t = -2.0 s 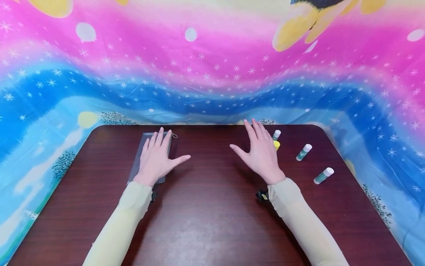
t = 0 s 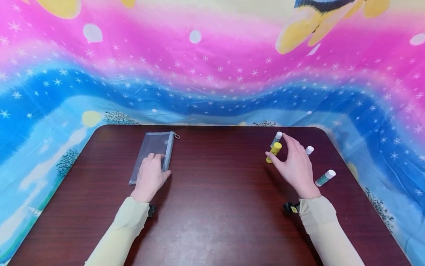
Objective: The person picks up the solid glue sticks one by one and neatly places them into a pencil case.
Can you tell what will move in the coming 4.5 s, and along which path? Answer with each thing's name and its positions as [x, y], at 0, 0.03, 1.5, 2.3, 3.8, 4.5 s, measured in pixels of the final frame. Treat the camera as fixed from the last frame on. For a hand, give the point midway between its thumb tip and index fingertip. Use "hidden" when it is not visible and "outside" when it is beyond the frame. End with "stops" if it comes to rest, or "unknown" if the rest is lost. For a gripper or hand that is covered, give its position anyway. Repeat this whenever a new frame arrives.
gray mesh pencil case: [153, 157] [153, 157] [156, 155] [168, 153] [186, 153] [189, 154]
yellow glue stick: [274, 152] [274, 152] [273, 152] [273, 152] [271, 146] [263, 142]
left hand: [168, 165] [168, 165] [166, 164] [173, 160] [190, 159] [192, 160]
right hand: [277, 144] [277, 144] [276, 154] [277, 153] [275, 148] [266, 143]

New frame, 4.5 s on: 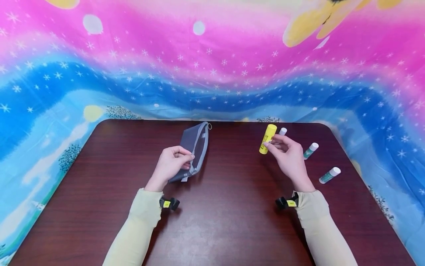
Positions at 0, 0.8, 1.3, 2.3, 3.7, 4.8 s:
yellow glue stick: [268, 139] [252, 139] [243, 138] [224, 135] [211, 144] [187, 142]
right hand: [271, 141] [255, 139] [247, 138] [227, 135] [213, 143] [220, 137]

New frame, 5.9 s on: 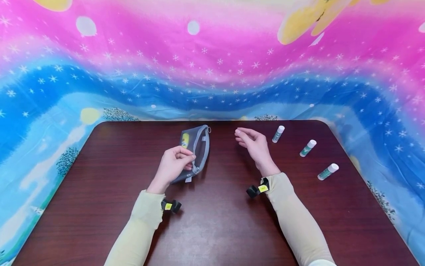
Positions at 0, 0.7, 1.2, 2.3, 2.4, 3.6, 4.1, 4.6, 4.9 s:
right hand: [240, 130] [256, 123] [272, 117] [290, 115] [291, 115] [285, 127] [282, 131] [281, 134] [280, 135]

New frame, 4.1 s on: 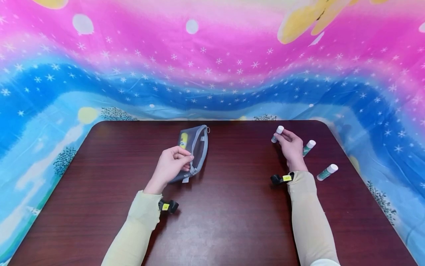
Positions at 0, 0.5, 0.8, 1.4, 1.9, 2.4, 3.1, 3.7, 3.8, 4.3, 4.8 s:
green and white glue stick: [277, 134] [277, 135] [276, 135] [276, 134] [277, 133] [277, 131] [280, 124] [282, 120] [281, 120] [279, 120] [270, 121]
right hand: [282, 131] [280, 134] [279, 135] [278, 135] [279, 133] [279, 130] [280, 124] [280, 119] [280, 119] [277, 118] [268, 120]

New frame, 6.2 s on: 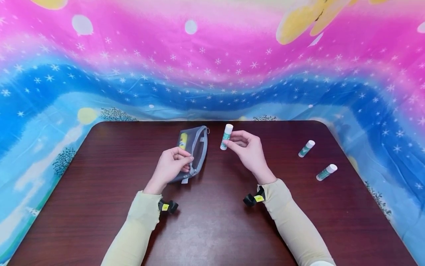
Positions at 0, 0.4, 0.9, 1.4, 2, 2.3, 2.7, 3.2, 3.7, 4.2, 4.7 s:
green and white glue stick: [226, 137] [221, 140] [216, 138] [212, 139] [207, 142] [207, 143] [198, 151] [188, 148] stops
right hand: [229, 138] [223, 141] [218, 139] [214, 140] [209, 142] [208, 143] [207, 143] [208, 141] [214, 138] [222, 135] [231, 132]

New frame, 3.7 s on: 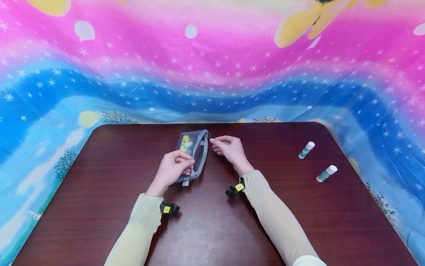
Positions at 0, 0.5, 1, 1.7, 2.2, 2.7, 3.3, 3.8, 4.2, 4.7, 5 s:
right hand: [214, 140] [223, 137] [231, 133] [248, 128] [260, 127] [275, 126] [299, 122] [315, 124] [320, 129] [317, 134] [313, 138]

